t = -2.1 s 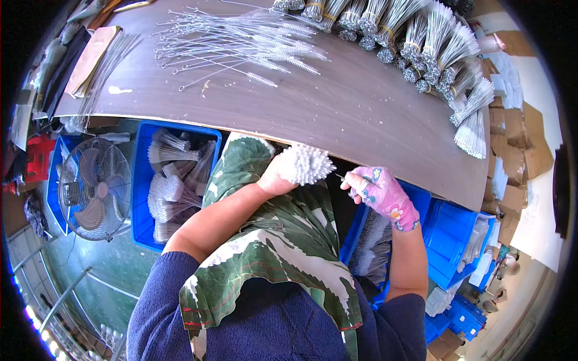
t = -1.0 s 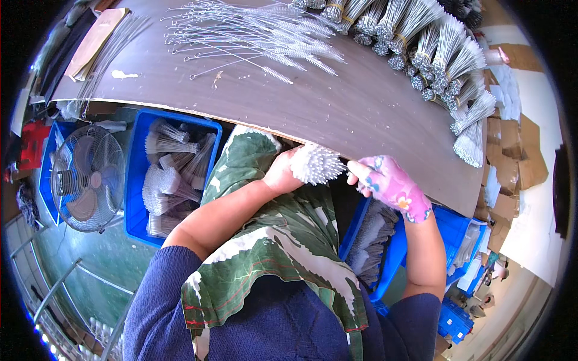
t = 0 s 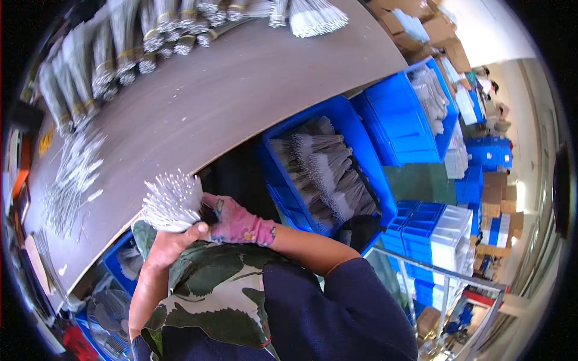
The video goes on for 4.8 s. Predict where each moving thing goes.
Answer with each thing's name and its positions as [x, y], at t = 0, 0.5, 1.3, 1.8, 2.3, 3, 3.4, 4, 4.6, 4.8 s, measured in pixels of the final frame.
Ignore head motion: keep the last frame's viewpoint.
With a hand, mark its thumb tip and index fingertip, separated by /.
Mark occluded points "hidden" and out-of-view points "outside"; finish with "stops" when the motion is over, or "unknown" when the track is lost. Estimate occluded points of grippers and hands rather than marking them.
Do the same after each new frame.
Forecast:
bundle of white wire brushes: [173, 204] [304, 158] hidden hidden hidden hidden hidden hidden hidden hidden
bundle of white wire brushes: [124, 32] [124, 32] [124, 32] outside hidden [139, 220] [178, 200] [189, 197] [176, 197] [167, 198]
left hand: [205, 226]/[197, 198] [207, 222]/[200, 196] [221, 224]/[216, 208] [212, 226]/[207, 209] [202, 218]/[203, 203] [174, 217]/[166, 205] [203, 199]/[181, 179] [204, 198]/[195, 184] [204, 207]/[196, 194] [197, 210]/[193, 194]
right hand: [197, 236]/[187, 203] [302, 165]/[297, 139] [326, 84]/[318, 81] [163, 14]/outside outside [203, 230]/[194, 207] [212, 197]/[208, 189] [188, 197]/[195, 209] [181, 200]/[173, 188] [178, 194]/[173, 184]

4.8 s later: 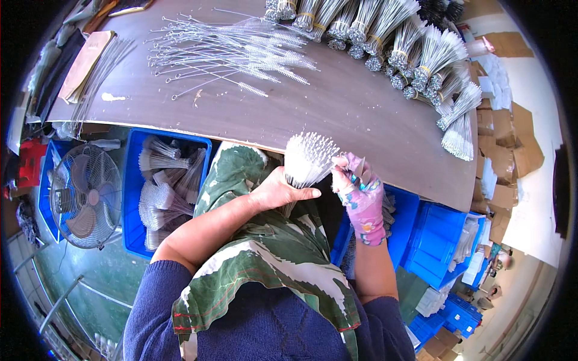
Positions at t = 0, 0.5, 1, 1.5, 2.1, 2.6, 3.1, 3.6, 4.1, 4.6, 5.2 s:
small teal-handled scissors: [352, 176] [350, 179] [367, 103] [369, 134] [348, 173] [347, 173] [345, 172] [346, 173] [353, 175] [348, 172] [336, 180]
single thin wire brush: hidden [327, 177] [325, 61] hidden hidden hidden [270, 127] [275, 143] [212, 92] [104, 65] hidden
left hand: [316, 193]/[315, 177] [313, 185]/[312, 186] [313, 193]/[313, 189] [310, 192]/[311, 184] [230, 66]/[236, 56] [230, 61]/[237, 52] [254, 137]/[260, 129] [263, 155]/[268, 145] [203, 110]/[206, 101] [110, 59]/[106, 48] [310, 199]/[304, 169]
right hand: [335, 175]/[337, 165] [338, 174]/[339, 171] [375, 66]/[360, 70] [352, 124]/[345, 123] [333, 167]/[331, 164] [333, 167]/[330, 165] [330, 167]/[327, 165] [332, 166]/[328, 165] [336, 168]/[335, 164] [332, 165]/[331, 161] [320, 176]/[323, 164]

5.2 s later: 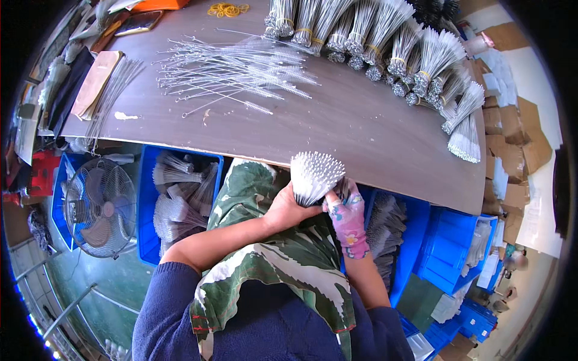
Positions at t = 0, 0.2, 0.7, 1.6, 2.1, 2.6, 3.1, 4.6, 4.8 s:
bundle of white wire brushes: [315, 178] [314, 178] [308, 178] [312, 181] [304, 181] stops
small teal-handled scissors: [343, 192] [340, 198] [351, 201] [345, 206] [364, 193] [364, 174] [349, 201] [357, 227] [356, 230]
single thin wire brush: hidden hidden hidden [321, 199] [339, 189] [102, 102] hidden hidden hidden
single thin wire brush: hidden hidden hidden hidden hidden hidden [325, 190] [339, 227] [341, 230]
left hand: [319, 212]/[314, 182] [322, 207]/[321, 184] [319, 207]/[321, 193] [319, 215]/[322, 185] [271, 205]/[282, 195] [99, 100]/[93, 94] [297, 227]/[305, 218] [337, 229]/[338, 226] [338, 232]/[340, 229]
right hand: [327, 189]/[331, 177] [323, 196]/[332, 181] [336, 193]/[343, 186] [334, 195]/[337, 191] [372, 174]/[373, 183] [353, 169]/[351, 162] [333, 198]/[336, 188] [363, 226]/[358, 226] [357, 231]/[362, 232]

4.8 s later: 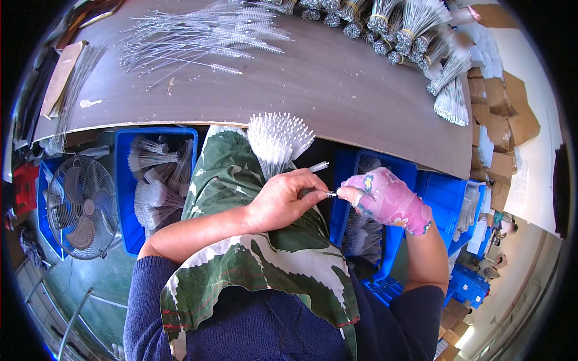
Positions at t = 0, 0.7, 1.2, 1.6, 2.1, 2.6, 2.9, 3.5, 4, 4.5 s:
small teal-handled scissors: [341, 193] [345, 194] [343, 193] [343, 192] [345, 183] [347, 174] [349, 169] [313, 160] [323, 164] [326, 150]
single thin wire brush: [325, 194] [326, 191] [325, 192] [328, 192] [329, 196] [330, 198] [320, 167] hidden hidden hidden
left hand: [322, 197]/[324, 193] [323, 194]/[330, 189] [321, 195]/[332, 190] [323, 196]/[331, 192] [326, 198]/[333, 193] [327, 199]/[334, 194] [316, 197]/[330, 179] [300, 174]/[276, 134] [288, 157]/[292, 140] [289, 161]/[294, 144]
right hand: [343, 193]/[348, 196] [347, 195]/[347, 202] [342, 194]/[344, 203] [347, 195]/[352, 191] [342, 199]/[355, 196] [342, 200]/[358, 198] [352, 171]/[349, 175] [285, 175]/[301, 131] [318, 163]/[316, 151] [330, 146]/[319, 153]

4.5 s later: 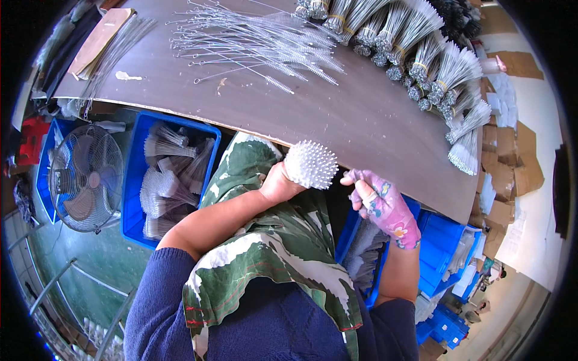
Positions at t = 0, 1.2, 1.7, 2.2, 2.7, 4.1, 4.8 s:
bundle of white wire brushes: [311, 165] [316, 166] [316, 165] [315, 163] [315, 163] [323, 164] [313, 162]
small teal-handled scissors: [356, 182] [346, 183] [346, 189] [344, 195] [341, 192] [362, 183] [451, 161]
single thin wire brush: hidden hidden hidden hidden hidden [342, 177] [361, 186]
left hand: [310, 182]/[318, 167] [312, 180]/[315, 172] [312, 179]/[315, 171] [321, 189]/[324, 174] [320, 188]/[323, 175] [328, 200]/[326, 178] [322, 193]/[323, 173]
right hand: [361, 179]/[348, 183] [346, 185]/[358, 194] [346, 187]/[353, 202] [344, 180]/[337, 202] [339, 177]/[332, 200] [342, 186]/[344, 179] [468, 159]/[449, 140]

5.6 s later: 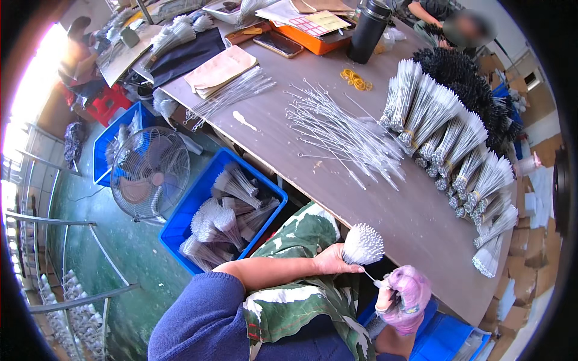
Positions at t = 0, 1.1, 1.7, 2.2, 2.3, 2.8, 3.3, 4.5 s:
small teal-handled scissors: [397, 298] [406, 262] [379, 274] [378, 271] [375, 271] [377, 274] [375, 275] [369, 278]
left hand: [360, 270]/[363, 258] [362, 273]/[367, 260] [353, 259]/[361, 256] [355, 261]/[361, 258] [355, 261]/[361, 258] [353, 262]/[363, 257] [353, 263]/[363, 255] [357, 262]/[364, 246]
right hand: [393, 282]/[399, 278] [418, 237]/[396, 240] [381, 269]/[373, 282] [379, 269]/[378, 280] [380, 269]/[380, 279] [379, 272]/[375, 284] [378, 272]/[372, 285] [372, 271]/[361, 283]

